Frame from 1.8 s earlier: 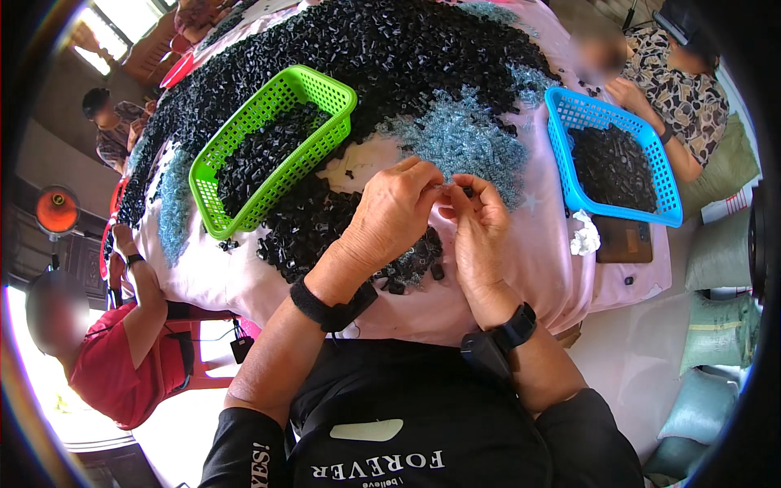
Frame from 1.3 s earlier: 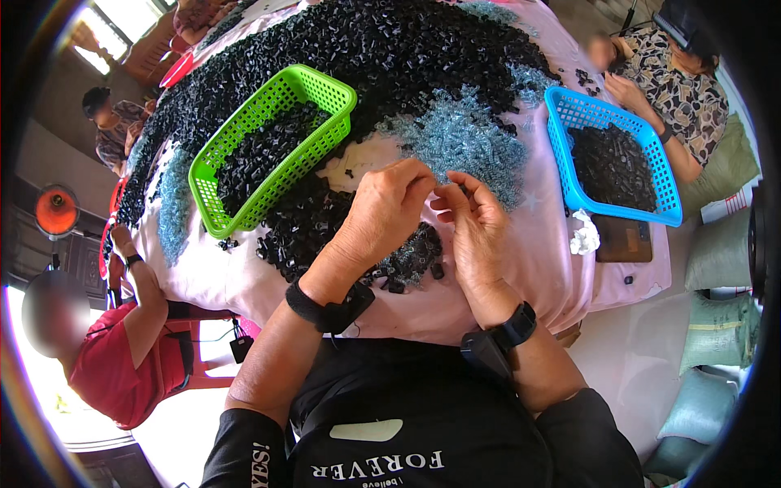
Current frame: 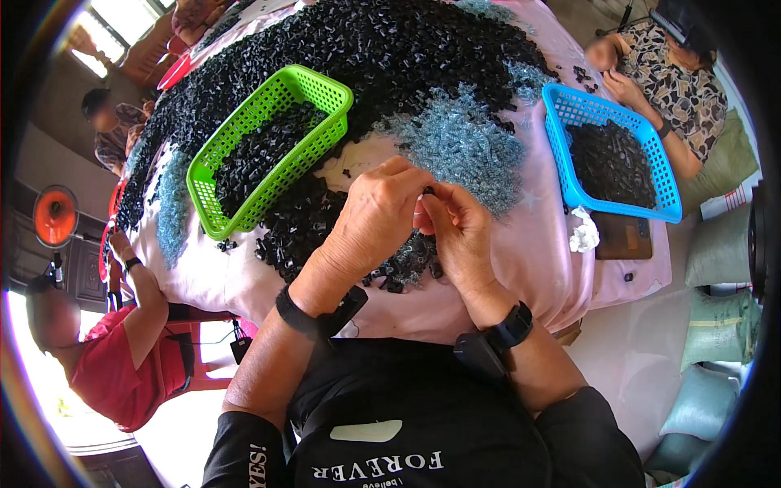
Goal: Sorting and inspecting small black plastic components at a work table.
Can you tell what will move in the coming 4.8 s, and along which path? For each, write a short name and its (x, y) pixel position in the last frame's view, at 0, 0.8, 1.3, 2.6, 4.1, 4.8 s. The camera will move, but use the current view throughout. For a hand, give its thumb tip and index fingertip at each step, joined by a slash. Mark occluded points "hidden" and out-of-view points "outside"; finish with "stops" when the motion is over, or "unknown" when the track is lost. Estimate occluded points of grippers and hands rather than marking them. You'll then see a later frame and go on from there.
small black plastic cap: (428, 190) (440, 184) (452, 180) (468, 178) (460, 179) (422, 193)
left hand: (415, 189)/(425, 179) (387, 197)/(393, 193) (411, 214)/(411, 211) (393, 186)/(397, 178) (431, 246)/(431, 242) (405, 192)/(409, 180)
right hand: (423, 197)/(418, 193) (437, 189)/(432, 181) (448, 185)/(444, 174) (461, 183)/(457, 175) (457, 182)/(453, 173) (422, 198)/(417, 186)

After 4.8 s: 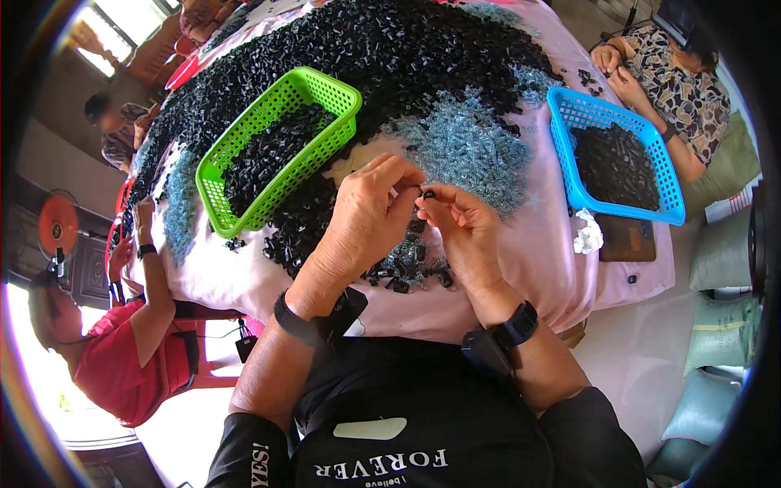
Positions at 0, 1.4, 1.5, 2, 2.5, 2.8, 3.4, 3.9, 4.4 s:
small black plastic cap: (428, 194) (422, 203) (421, 201) (425, 206) (430, 205) (399, 182) hidden hidden hidden
left hand: (411, 193)/(415, 181) (416, 218)/(426, 181) (414, 214)/(422, 176) (420, 219)/(428, 183) (423, 216)/(428, 191) (396, 187)/(392, 168) (402, 211)/(410, 205) (386, 217)/(384, 211) (434, 273)/(450, 248)
right hand: (428, 200)/(423, 188) (426, 198)/(415, 202) (424, 199)/(413, 204) (425, 200)/(418, 215) (436, 194)/(424, 216) (453, 187)/(435, 198) (475, 178)/(457, 170) (473, 178)/(451, 167) (484, 175)/(454, 167)

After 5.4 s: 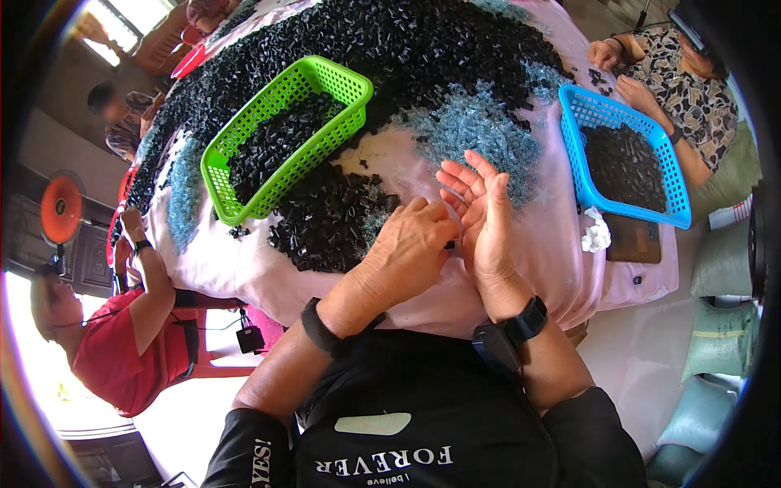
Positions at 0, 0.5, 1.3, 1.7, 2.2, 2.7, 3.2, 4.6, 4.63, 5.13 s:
handful of black plastic parts: (449, 244) (392, 195) (410, 205) (399, 204) (344, 194) (354, 187) (344, 188) (373, 181) (377, 183) (361, 186)
left hand: (441, 251)/(451, 234) (391, 201)/(387, 191) (409, 212)/(412, 196) (402, 215)/(400, 205) (347, 199)/(346, 191) (357, 194)/(356, 182) (351, 192)/(354, 181) (378, 185)/(384, 183) (381, 188)/(387, 187) (362, 196)/(363, 183)
right hand: (507, 173)/(467, 152) (475, 172)/(452, 159) (484, 176)/(456, 177) (462, 186)/(459, 178) (448, 191)/(438, 180) (404, 202)/(391, 183) (421, 200)/(407, 179) (423, 172)/(417, 155) (422, 172)/(416, 156) (428, 204)/(423, 196)

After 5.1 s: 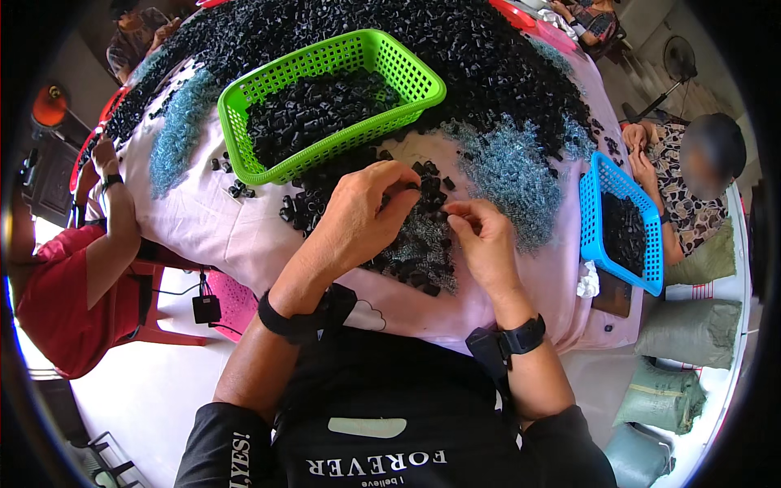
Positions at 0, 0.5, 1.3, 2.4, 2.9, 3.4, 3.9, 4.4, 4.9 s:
small black plastic cap: hidden (453, 204) (476, 212) (490, 205) (492, 208) (482, 213) (482, 215) (479, 215) (475, 216)
left hand: (410, 196)/(413, 183) (407, 190)/(410, 177) (423, 211)/(431, 200) (422, 219)/(430, 214) (421, 204)/(442, 194) (429, 226)/(441, 220) (430, 231)/(434, 225) (430, 220)/(431, 216) (430, 230)/(437, 223)
right hand: (454, 219)/(450, 209) (453, 210)/(455, 206) (479, 208)/(472, 202) (490, 208)/(488, 202) (493, 206)/(489, 201) (480, 213)/(481, 211) (482, 217)/(480, 211) (480, 218)/(476, 214) (477, 220)/(474, 215)

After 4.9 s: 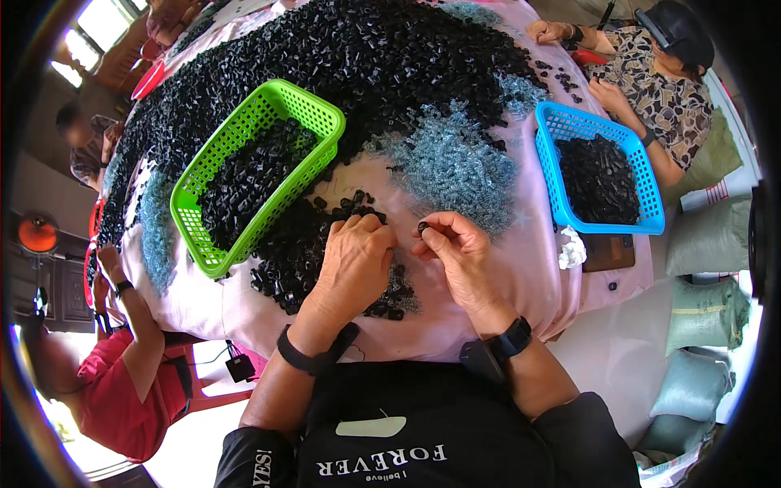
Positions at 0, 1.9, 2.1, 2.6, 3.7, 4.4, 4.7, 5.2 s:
small black plastic cap: (422, 227) hidden (415, 232) (426, 227) (430, 223) (435, 221) (438, 222) (431, 225)
left hand: (384, 254)/(389, 245) (401, 232)/(405, 226) (402, 234)/(407, 226) (376, 216)/(380, 205) (378, 252)/(381, 244) (323, 231)/(326, 223) (335, 239)/(336, 229) (344, 253)/(344, 244)
right hand: (424, 230)/(421, 225) (411, 241)/(403, 232) (414, 238)/(406, 231) (426, 230)/(420, 226) (429, 228)/(424, 219) (435, 225)/(430, 217) (436, 227)/(433, 218) (429, 231)/(429, 223)

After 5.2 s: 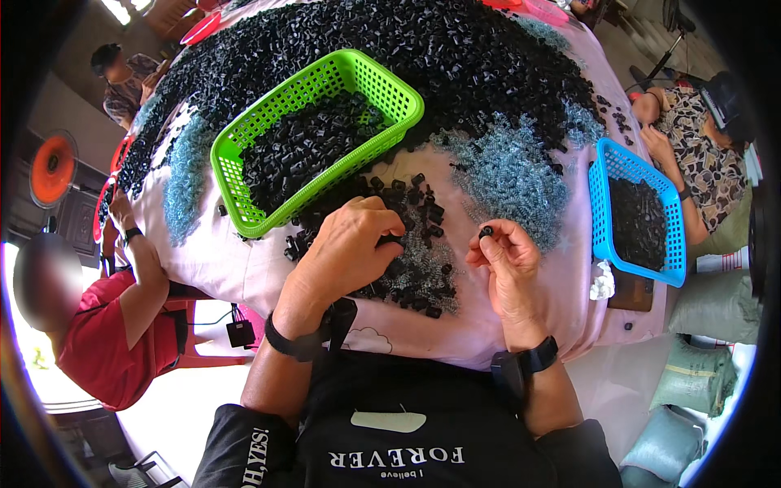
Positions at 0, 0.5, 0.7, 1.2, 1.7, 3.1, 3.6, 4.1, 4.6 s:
small black plastic cap: (486, 231) (486, 231) (487, 232) (485, 231) (485, 232) (491, 226) (472, 232) (470, 235) (472, 247)
left hand: (393, 239)/(395, 230) (389, 259)/(392, 250) (389, 266)/(394, 254) (408, 271)/(415, 261) (443, 269)/(448, 263) (452, 261)/(453, 250) (461, 230)/(462, 222) (460, 230)/(461, 223) (468, 258)/(474, 230)
right hand: (483, 237)/(483, 228) (485, 236)/(482, 229) (485, 236)/(482, 229) (482, 236)/(480, 229) (482, 236)/(479, 227) (487, 232)/(484, 222) (468, 239)/(466, 230) (468, 237)/(460, 230) (476, 232)/(462, 236)

